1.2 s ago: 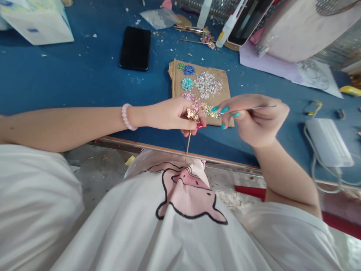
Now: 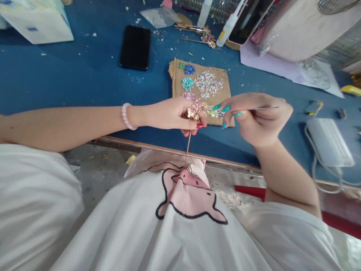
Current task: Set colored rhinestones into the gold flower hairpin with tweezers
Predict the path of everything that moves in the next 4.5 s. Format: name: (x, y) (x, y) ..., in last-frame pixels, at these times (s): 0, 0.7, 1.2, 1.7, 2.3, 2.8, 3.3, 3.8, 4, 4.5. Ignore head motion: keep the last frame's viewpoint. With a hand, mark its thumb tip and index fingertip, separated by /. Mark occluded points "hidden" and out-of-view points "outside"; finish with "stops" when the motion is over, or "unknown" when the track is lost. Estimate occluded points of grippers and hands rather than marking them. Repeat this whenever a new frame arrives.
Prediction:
gold flower hairpin: (192, 115) (193, 115) (193, 116) (193, 116) (192, 116) (193, 117) (193, 117) (193, 114) (194, 112) (195, 104)
metal tweezers: (243, 110) (237, 113) (237, 112) (242, 108) (237, 111) (238, 111) (240, 111) (247, 107) (249, 105) (251, 103)
left hand: (198, 131)/(202, 129) (198, 130)/(202, 129) (198, 132)/(203, 129) (198, 130)/(201, 129) (197, 129)/(202, 129) (197, 131)/(202, 130) (197, 131)/(201, 130) (200, 130)/(205, 127) (201, 128)/(205, 124) (202, 118)/(204, 116)
right hand: (234, 114)/(224, 109) (229, 116)/(217, 113) (229, 114)/(217, 111) (234, 112)/(221, 111) (229, 115)/(219, 110) (230, 114)/(218, 112) (234, 114)/(220, 113) (236, 111)/(224, 109) (239, 110)/(226, 107) (242, 108)/(228, 104)

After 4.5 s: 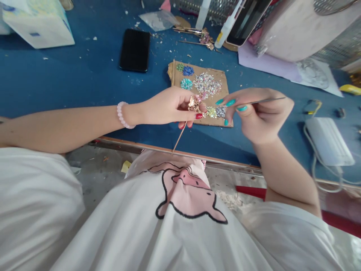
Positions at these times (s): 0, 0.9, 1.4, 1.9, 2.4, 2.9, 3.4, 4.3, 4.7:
gold flower hairpin: (193, 105) (191, 100) (191, 97) (191, 104) (194, 108) (193, 108) (193, 110) stops
metal tweezers: (247, 104) (245, 103) (254, 90) (247, 102) (239, 113) (240, 112) (237, 114) (240, 111) (241, 111)
left hand: (201, 119)/(203, 117) (196, 115)/(204, 114) (194, 112)/(206, 111) (192, 116)/(200, 118) (196, 122)/(191, 124) (194, 121)/(192, 124) (193, 121)/(192, 126) (193, 127)/(197, 129) (192, 125)/(198, 127)
right hand: (239, 108)/(225, 105) (236, 106)/(227, 100) (253, 89)/(242, 90) (226, 110)/(229, 100) (218, 116)/(216, 112) (218, 116)/(216, 109) (216, 117)/(214, 112) (216, 116)/(212, 115) (218, 117)/(213, 115)

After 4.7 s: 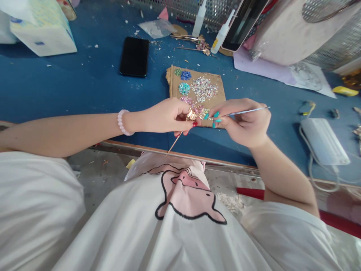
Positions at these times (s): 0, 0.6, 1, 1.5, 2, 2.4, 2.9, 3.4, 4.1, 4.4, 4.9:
metal tweezers: (236, 114) (233, 115) (234, 114) (234, 114) (228, 119) (226, 119) (227, 120) (227, 121) (228, 118) (230, 115) (235, 111)
left hand: (190, 127)/(196, 129) (191, 127)/(197, 130) (191, 128)/(199, 131) (190, 128)/(198, 130) (190, 127)/(186, 132) (190, 126)/(185, 130) (189, 127)/(186, 131) (189, 127)/(186, 132) (187, 125)/(186, 131) (187, 127)/(193, 130) (190, 129)/(196, 131)

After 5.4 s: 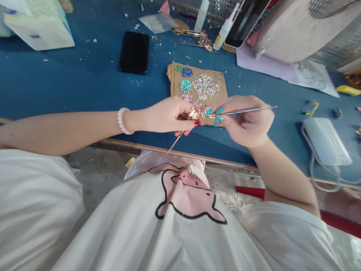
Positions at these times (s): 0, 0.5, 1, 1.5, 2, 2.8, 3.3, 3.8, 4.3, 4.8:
metal tweezers: (240, 111) (240, 112) (239, 113) (241, 112) (242, 111) (252, 107) (258, 104) (260, 100) (261, 95) (251, 105)
left hand: (190, 127)/(201, 129) (191, 127)/(199, 129) (191, 128)/(198, 131) (192, 130)/(198, 133) (192, 129)/(189, 132) (192, 127)/(199, 130) (190, 125)/(200, 129) (189, 123)/(198, 129) (190, 123)/(198, 126) (194, 122)/(200, 125)
right hand: (215, 119)/(213, 115) (215, 120)/(213, 116) (215, 119)/(213, 118) (217, 118)/(215, 117) (218, 118)/(216, 117) (226, 113)/(222, 113) (231, 111)/(227, 113) (232, 108)/(230, 111) (237, 105)/(235, 102) (226, 113)/(222, 110)

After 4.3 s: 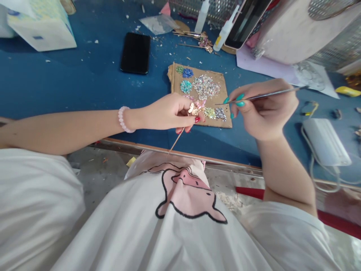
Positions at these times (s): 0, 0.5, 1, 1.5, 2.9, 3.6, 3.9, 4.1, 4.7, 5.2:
gold flower hairpin: (193, 110) (193, 108) (193, 107) (193, 106) (189, 99) stops
metal tweezers: (261, 96) (251, 105) (246, 107) (240, 108) (207, 116) stops
left hand: (191, 123)/(199, 126) (195, 123)/(200, 125) (195, 122)/(192, 125) (196, 120)/(200, 121) (187, 110)/(195, 113) (186, 109)/(198, 111) (187, 110)/(198, 111) (188, 110)/(198, 110) (187, 108)/(196, 110) (187, 108)/(194, 111)
right hand: (237, 105)/(235, 103) (226, 113)/(223, 110) (222, 116)/(220, 109) (219, 117)/(216, 110) (196, 122)/(195, 120) (197, 122)/(196, 122) stops

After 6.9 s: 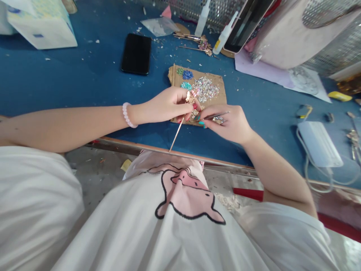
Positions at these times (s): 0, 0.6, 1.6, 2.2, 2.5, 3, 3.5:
gold flower hairpin: (190, 99) (191, 106) (191, 109) (191, 106) (191, 109) (192, 111) (193, 111)
metal tweezers: (214, 116) (225, 121) (223, 124) (222, 119) (229, 120) (228, 124) (224, 129)
left hand: (187, 110)/(196, 113) (189, 115)/(192, 119) (191, 118)/(192, 121) (190, 116)/(196, 118) (191, 120)/(199, 119) (192, 124)/(190, 123) (195, 127)/(191, 124)
right hand: (201, 120)/(197, 121) (211, 117)/(205, 118) (208, 121)/(205, 120) (210, 116)/(206, 116) (211, 118)/(207, 119) (212, 121)/(207, 122) (212, 125)/(207, 124)

